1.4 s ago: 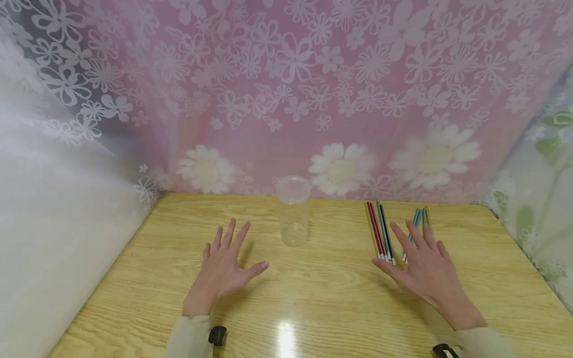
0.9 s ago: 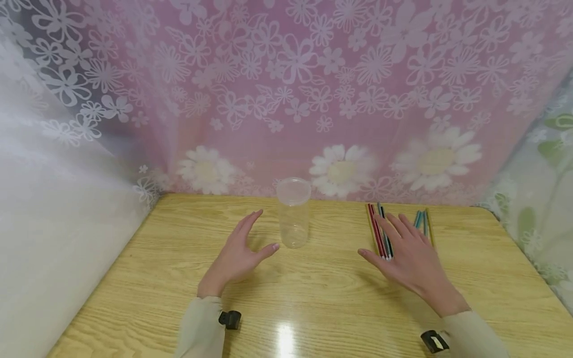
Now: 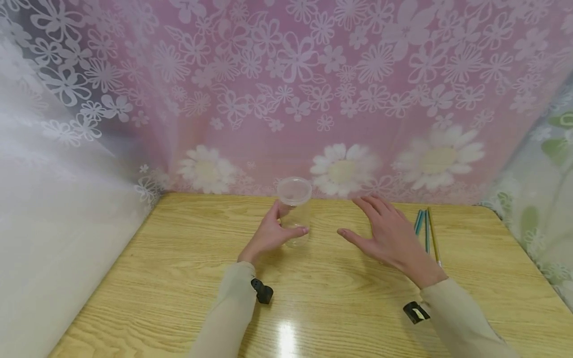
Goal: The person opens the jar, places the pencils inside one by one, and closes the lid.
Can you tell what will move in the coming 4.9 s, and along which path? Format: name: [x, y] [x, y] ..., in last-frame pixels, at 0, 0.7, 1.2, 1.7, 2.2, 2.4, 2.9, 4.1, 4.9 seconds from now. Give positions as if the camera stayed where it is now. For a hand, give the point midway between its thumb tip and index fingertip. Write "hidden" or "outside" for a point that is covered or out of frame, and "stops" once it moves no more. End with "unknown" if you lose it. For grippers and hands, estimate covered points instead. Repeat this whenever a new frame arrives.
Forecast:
clear plastic jar: [295, 216] [305, 226] stops
round translucent jar lid: [295, 190] [305, 203] stops
left hand: [308, 214] [319, 223] [325, 227] [325, 228] [323, 228] [323, 229] [324, 228] [316, 224] [316, 225]
right hand: [352, 214] [324, 208] [309, 204] [306, 204] [306, 206] [305, 205] [303, 199] [315, 201] [318, 201]

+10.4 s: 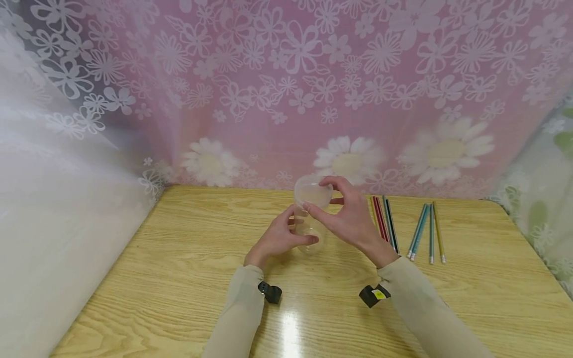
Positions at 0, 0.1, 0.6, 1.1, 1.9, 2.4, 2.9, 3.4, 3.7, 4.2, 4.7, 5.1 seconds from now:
round translucent jar lid: [313, 191] [314, 191] [323, 195] [328, 200] [342, 217] [345, 241] [340, 265] [337, 274] stops
left hand: [319, 224] [318, 223] [316, 214] stops
right hand: [319, 197] [319, 197] [328, 201] [335, 209] [350, 228] [352, 250] [345, 272] [340, 280] [339, 285] [342, 278] [360, 256] [380, 235]

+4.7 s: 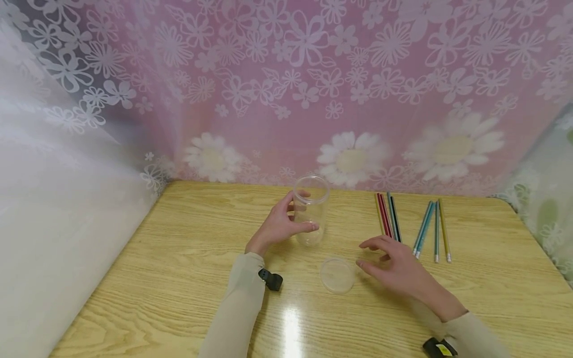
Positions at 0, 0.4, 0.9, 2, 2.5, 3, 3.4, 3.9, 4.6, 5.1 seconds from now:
black pencil: [397, 226] [397, 226] [397, 226] [400, 224] [405, 223] [403, 214] [395, 207] [389, 190] [387, 158] [372, 153]
right hand: [364, 255] [385, 233] [402, 207] [401, 206] [406, 202] [410, 185] [407, 177] [407, 163] [422, 133] [403, 130]

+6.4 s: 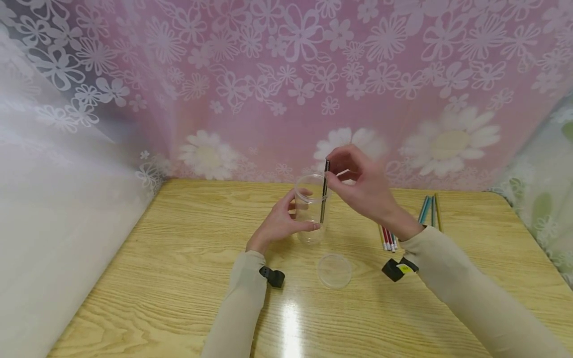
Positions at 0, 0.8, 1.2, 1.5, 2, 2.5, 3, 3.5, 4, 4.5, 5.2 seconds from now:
black pencil: [324, 193] [322, 207] [321, 212] [320, 214] [314, 213] [309, 209] stops
teal pencil: [394, 240] [394, 240] [394, 240] [394, 240] [394, 240] [394, 240] [394, 240] [394, 240] [394, 240] [394, 240] [382, 219]
right hand: [332, 169] [328, 187] [327, 190] [327, 192] [322, 196] [325, 194] [343, 185] [377, 185] [395, 191] [394, 192] [392, 198]

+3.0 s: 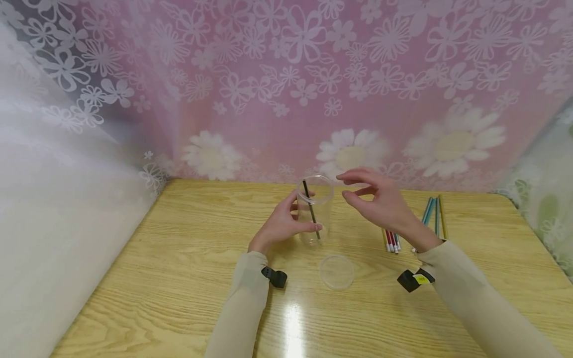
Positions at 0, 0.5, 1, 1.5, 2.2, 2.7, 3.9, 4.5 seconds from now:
teal pencil: [397, 240] [397, 240] [397, 240] [397, 240] [388, 220] [394, 222] [397, 196] [381, 172]
right hand: [346, 186] [380, 186] [398, 192] [397, 193] [395, 199] [402, 198] [423, 168] [422, 151]

